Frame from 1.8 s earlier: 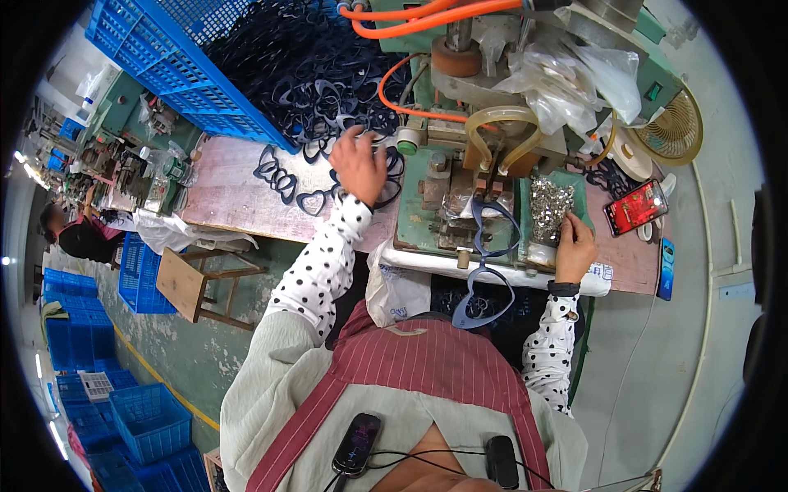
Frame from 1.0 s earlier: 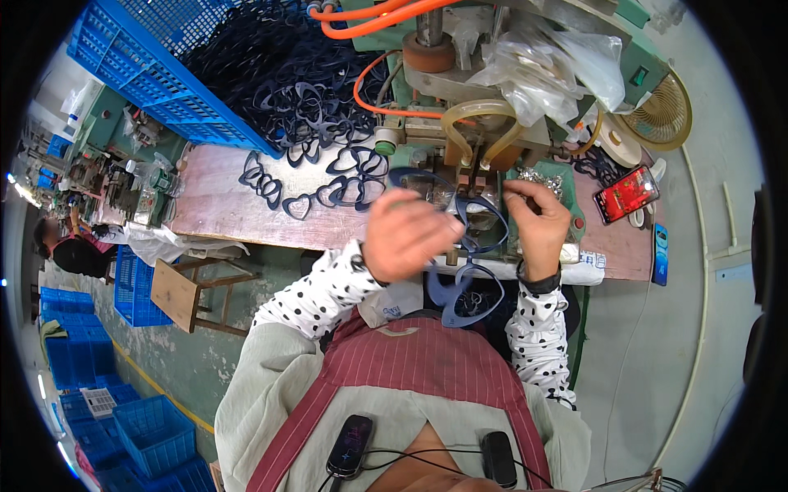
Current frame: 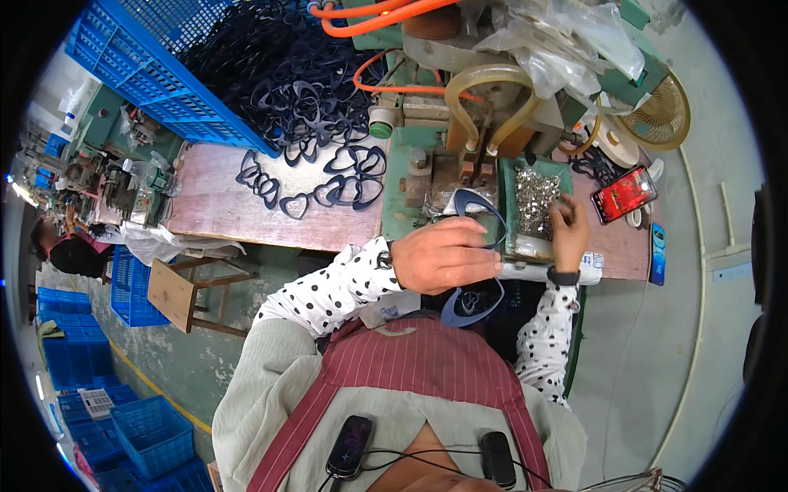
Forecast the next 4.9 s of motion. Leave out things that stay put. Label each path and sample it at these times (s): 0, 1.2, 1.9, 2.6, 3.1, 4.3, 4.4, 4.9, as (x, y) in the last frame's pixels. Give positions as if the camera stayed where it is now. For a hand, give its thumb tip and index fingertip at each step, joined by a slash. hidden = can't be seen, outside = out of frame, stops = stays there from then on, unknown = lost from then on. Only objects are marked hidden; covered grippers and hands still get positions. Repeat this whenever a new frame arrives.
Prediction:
navy heart-shaped glasses frame: hidden (339, 151) (462, 258) (475, 256) (479, 274) (479, 274) (479, 274) hidden
navy heart-shaped glasses frame: (310, 200) (310, 200) (310, 200) (310, 200) (310, 200) (455, 258) (456, 258) (465, 277)
left hand: (471, 269)/(498, 266) (349, 153)/(338, 154) (474, 274)/(490, 255) (471, 275)/(496, 270) (455, 264)/(470, 252) (460, 257)/(480, 242) (464, 260)/(485, 245) (468, 290)/(484, 283)
right hand: (552, 210)/(561, 198) (544, 204)/(547, 200) (480, 201)/(497, 178) (556, 211)/(562, 202) (552, 209)/(556, 208) (492, 202)/(499, 186) (486, 202)/(496, 183) (473, 192)/(500, 165)

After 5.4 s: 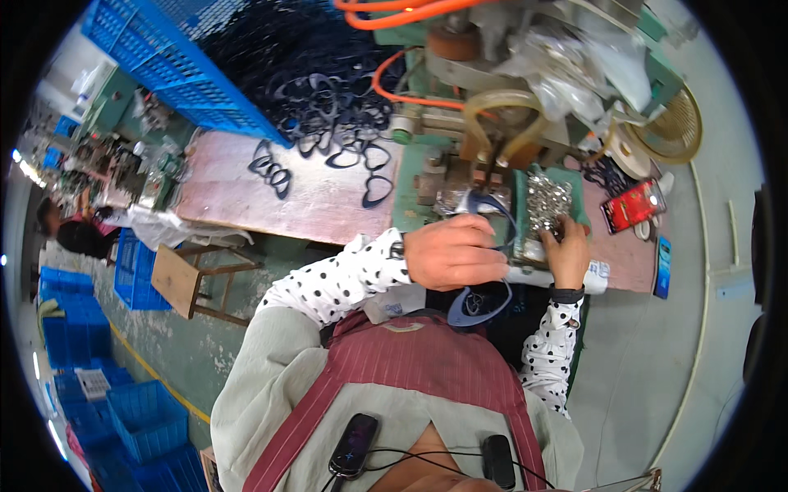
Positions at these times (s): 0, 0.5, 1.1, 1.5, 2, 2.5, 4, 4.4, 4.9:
navy heart-shaped glasses frame: hidden hidden hidden (354, 167) (454, 244) (481, 258) (469, 260) (476, 256) hidden
navy heart-shaped glasses frame: hidden hidden (303, 184) (325, 182) (325, 182) (325, 182) (337, 173) (391, 202) (487, 261)
left hand: (482, 275)/(501, 269) (349, 166)/(348, 152) (330, 202)/(334, 190) (362, 170)/(357, 161) (455, 255)/(470, 239) (483, 273)/(505, 260) (338, 158)/(333, 164) (389, 188)/(394, 169) (482, 276)/(503, 263)
right hand: (553, 224)/(563, 216) (569, 213)/(571, 213) (562, 211)/(566, 206) (511, 205)/(517, 191) (485, 192)/(511, 170) (558, 219)/(569, 209) (527, 205)/(528, 193) (485, 197)/(510, 175) (562, 206)/(576, 197)

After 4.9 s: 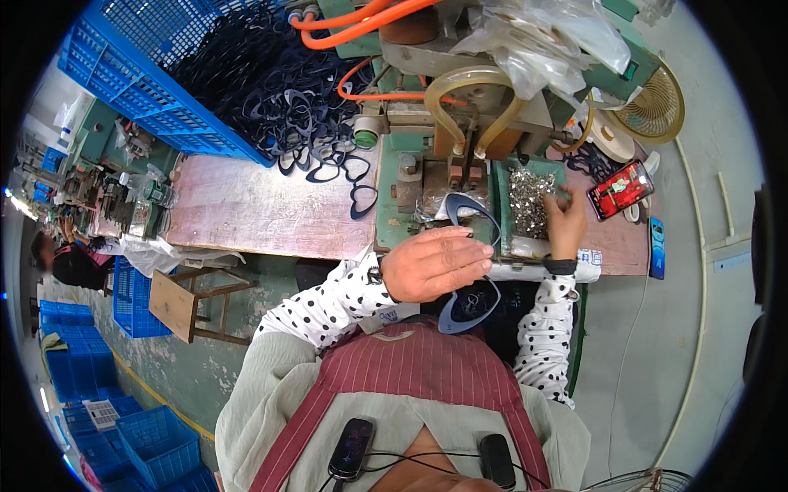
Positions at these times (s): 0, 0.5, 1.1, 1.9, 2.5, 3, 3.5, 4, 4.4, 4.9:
navy heart-shaped glasses frame: (359, 186) (359, 186) (352, 197) (362, 182) (468, 263) (468, 261) (469, 264) (469, 264) (465, 263) hidden
navy heart-shaped glasses frame: hidden hidden hidden hidden hidden hidden hidden hidden (318, 160) (382, 230)
bunch of navy glasses frames: hidden hidden hidden hidden hidden hidden (312, 123) (316, 186) (313, 192) (313, 192)
left hand: (467, 279)/(486, 263) (461, 277)/(475, 263) (347, 214)/(344, 205) (362, 180)/(362, 167) (471, 284)/(486, 261) (459, 294)/(477, 264) (352, 140)/(347, 125) (330, 198)/(337, 186) (336, 173)/(335, 163) (390, 222)/(403, 235)
right hand: (544, 197)/(558, 186) (541, 208)/(545, 207) (545, 209)/(547, 204) (471, 204)/(484, 180) (541, 194)/(555, 180) (540, 205)/(544, 202) (555, 206)/(557, 204) (549, 199)/(549, 194) (478, 204)/(482, 186) (461, 194)/(487, 166)

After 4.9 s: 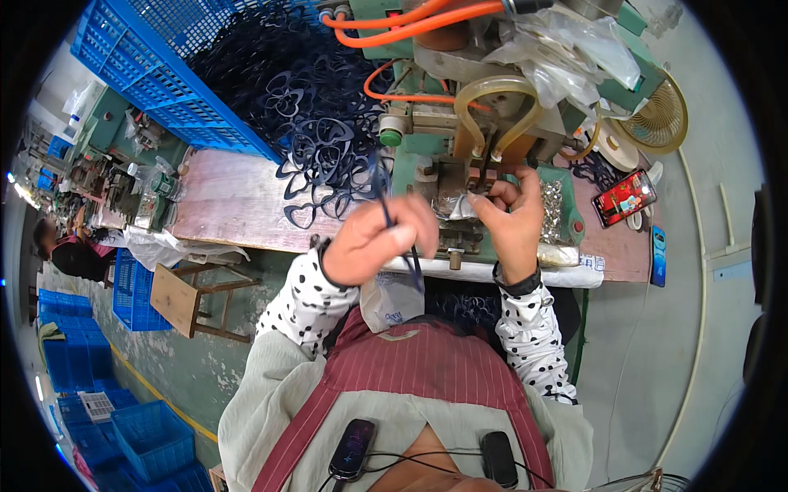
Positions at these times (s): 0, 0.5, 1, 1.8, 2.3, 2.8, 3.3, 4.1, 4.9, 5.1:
navy heart-shaped glasses frame: (394, 228) (437, 259) (473, 259) (474, 258) (475, 259) (475, 259) (467, 258) hidden hidden hidden
navy heart-shaped glasses frame: hidden hidden hidden hidden hidden (334, 184) (372, 186) (463, 266) (471, 270) (471, 270)
left hand: (407, 218)/(417, 232) (443, 265)/(444, 286) (483, 221)/(476, 250) (456, 247)/(474, 258) (375, 155)/(351, 159) (329, 163)/(347, 165) (374, 190)/(381, 168) (456, 268)/(478, 257) (457, 270)/(476, 259) (341, 203)/(352, 187)
right hand: (472, 195)/(498, 170) (479, 195)/(503, 169) (542, 199)/(552, 190) (551, 209)/(553, 206) (549, 209)/(553, 203) (528, 199)/(529, 189) (476, 198)/(495, 175) (494, 192)/(520, 162) (551, 205)/(552, 201) (554, 207)/(555, 202)

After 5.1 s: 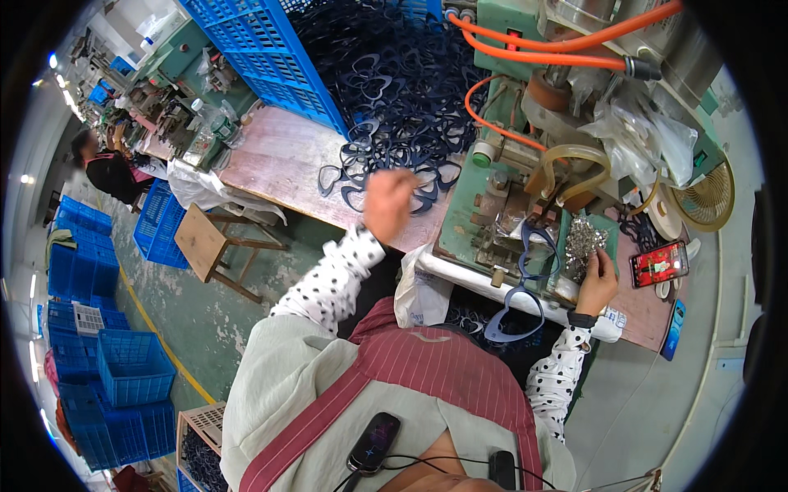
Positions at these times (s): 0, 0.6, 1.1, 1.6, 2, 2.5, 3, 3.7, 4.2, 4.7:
navy heart-shaped glasses frame: hidden hidden (520, 280) (532, 296) (530, 281) (530, 289) (530, 289) (530, 289) hidden hidden
navy heart-shaped glasses frame: hidden hidden hidden hidden hidden hidden (361, 155) (494, 282) (513, 286) (514, 288)
left hand: (404, 194)/(420, 182) (391, 161)/(397, 153) (520, 288)/(543, 276) (518, 305)/(542, 306) (518, 294)/(542, 295) (412, 201)/(414, 183) (373, 160)/(369, 155) (518, 289)/(540, 286) (515, 297)/(543, 300) (514, 296)/(542, 294)
right hand: (595, 254)/(597, 250) (594, 254)/(596, 249) (550, 235)/(551, 221) (562, 226)/(589, 208) (580, 264)/(593, 257) (597, 257)/(597, 257) (591, 259)/(595, 254) (540, 231)/(560, 215) (576, 231)/(600, 218) (584, 257)/(588, 255)

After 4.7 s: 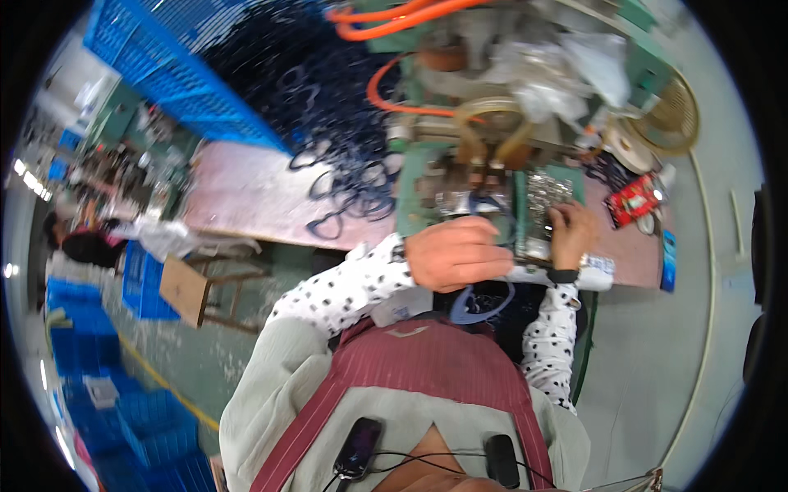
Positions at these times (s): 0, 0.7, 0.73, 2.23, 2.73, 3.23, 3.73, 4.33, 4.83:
navy heart-shaped glasses frame: (485, 261) (449, 256) (449, 256) hidden hidden hidden hidden hidden hidden
navy heart-shaped glasses frame: hidden (327, 164) (328, 163) (484, 254) (480, 256) (480, 256) (480, 256) hidden hidden
navy heart-shaped glasses frame: hidden hidden hidden (332, 187) (332, 187) (331, 187) (428, 223) (475, 282) (491, 254)
left hand: (479, 271)/(506, 263) (348, 173)/(335, 177) (344, 172)/(332, 173) (481, 267)/(504, 261) (457, 254)/(470, 246) (340, 194)/(345, 183) (436, 225)/(459, 210) (478, 287)/(496, 284) (481, 269)/(508, 266)
right hand: (551, 211)/(555, 208) (559, 203)/(565, 202) (561, 203)/(565, 202) (566, 213)/(574, 203) (558, 206)/(561, 205) (566, 206)/(568, 203) (534, 196)/(532, 186) (481, 190)/(507, 165) (554, 214)/(565, 201)

